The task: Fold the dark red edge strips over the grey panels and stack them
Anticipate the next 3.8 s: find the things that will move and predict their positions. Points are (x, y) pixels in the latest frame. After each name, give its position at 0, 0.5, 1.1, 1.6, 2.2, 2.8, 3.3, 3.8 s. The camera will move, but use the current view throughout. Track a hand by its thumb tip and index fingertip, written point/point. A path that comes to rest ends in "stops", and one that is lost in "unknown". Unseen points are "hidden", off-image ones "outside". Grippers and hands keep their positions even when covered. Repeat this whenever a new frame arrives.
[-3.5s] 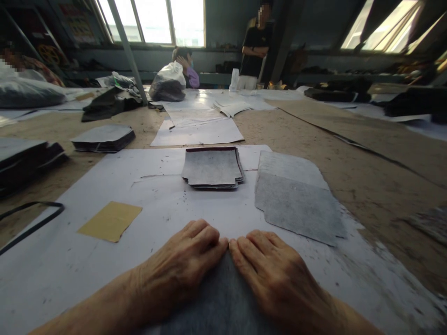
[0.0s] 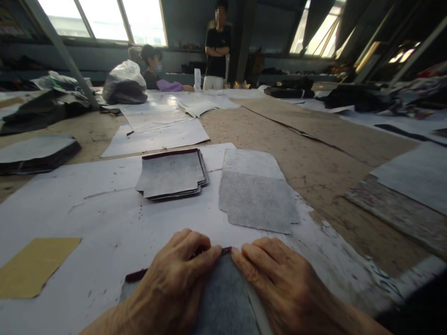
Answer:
grey panel with dark red edge: (196, 312) (191, 303) (204, 307) (214, 290) (192, 226) (177, 175) (171, 172) (171, 172)
left hand: (206, 262)/(227, 256) (213, 270)/(232, 253) (182, 271)/(192, 250) (177, 270)/(180, 268) (150, 204)/(148, 219) (150, 152)/(148, 153) (140, 158)/(141, 153) (206, 224)/(222, 219)
right hand: (261, 276)/(232, 259) (264, 249)/(242, 244) (256, 246)/(233, 240) (225, 244)/(217, 246) (218, 189)/(221, 195) (188, 145)/(192, 145) (214, 164)/(212, 161) (264, 223)/(246, 220)

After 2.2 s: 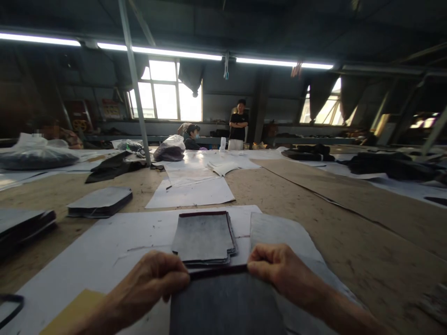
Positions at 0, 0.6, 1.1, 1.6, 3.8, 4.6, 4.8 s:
grey panel with dark red edge: (225, 312) (205, 236) stops
grey panel with dark red edge: (297, 263) (297, 263) (297, 263) (299, 281) outside outside outside
left hand: (191, 275)/(185, 292) (185, 211)/(183, 211) (179, 218)/(179, 212) (239, 312)/(255, 309) outside outside outside
right hand: (250, 268)/(254, 275) (217, 208)/(220, 207) (243, 234)/(241, 230) (307, 328)/(283, 317) outside outside outside

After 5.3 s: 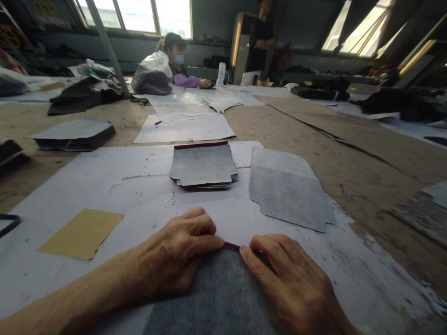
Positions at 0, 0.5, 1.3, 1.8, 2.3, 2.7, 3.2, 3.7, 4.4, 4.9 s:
grey panel with dark red edge: (213, 300) (212, 301) (203, 291) (202, 290) (205, 283) (206, 279) (208, 273) (209, 278) (221, 300) (236, 301)
left hand: (205, 245)/(226, 254) (206, 253)/(222, 261) (189, 241)/(214, 239) (188, 242)/(211, 242) (181, 237)/(207, 239) (174, 236)/(198, 237) (172, 230)/(197, 232) (159, 261)/(187, 261) (157, 261)/(179, 252) (258, 259)/(278, 258)
right hand: (264, 264)/(241, 252) (258, 271)/(238, 259) (241, 272)/(229, 275) (258, 263)/(231, 250) (226, 259)/(207, 246) (226, 258)/(207, 239) (217, 247)/(199, 239) (209, 252)/(191, 230) (277, 261)/(255, 240) (335, 321)/(297, 285)

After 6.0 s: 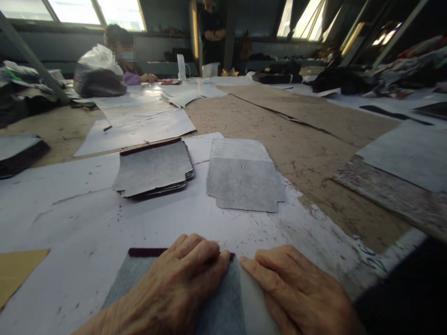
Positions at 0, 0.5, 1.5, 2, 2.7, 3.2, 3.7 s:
grey panel with dark red edge: (176, 302) (177, 304) (194, 277) (173, 238) (148, 192) (159, 169) (150, 166)
left hand: (211, 282)/(232, 264) (222, 286)/(241, 265) (172, 260)/(191, 239) (182, 256)/(178, 257) (115, 159)/(119, 169) (130, 148)/(129, 147) (128, 149)/(125, 142)
right hand: (274, 279)/(245, 264) (268, 286)/(243, 274) unknown

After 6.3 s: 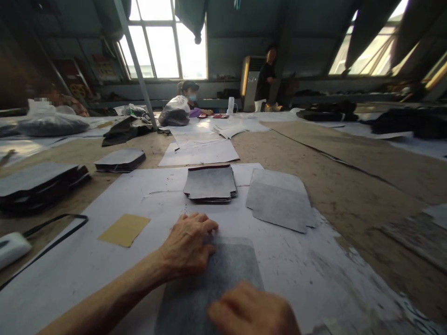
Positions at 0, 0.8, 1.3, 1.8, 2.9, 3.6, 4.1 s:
grey panel with dark red edge: (212, 288) (213, 261) (230, 261) (238, 262) (234, 260) (208, 255) (199, 252)
left hand: (210, 246)/(219, 234) (207, 243)/(225, 243) (207, 237)/(226, 230) (231, 245)/(250, 239) (213, 240)/(229, 235) (202, 244)/(208, 251) (180, 243)/(198, 241)
right hand: (222, 285)/(221, 290) (243, 248)/(232, 244) (240, 253)/(232, 250) (284, 259)/(264, 246) (280, 265)/(254, 249) (226, 245)/(213, 245) (224, 247)/(210, 241)

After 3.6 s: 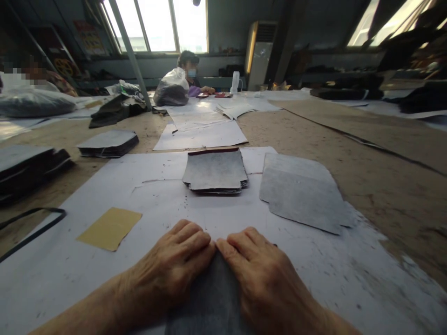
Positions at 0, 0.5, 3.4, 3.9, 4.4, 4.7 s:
grey panel with dark red edge: (220, 298) (217, 296) hidden hidden (211, 228) (218, 182)
left hand: (207, 255)/(215, 263) (177, 252)/(200, 250) unknown

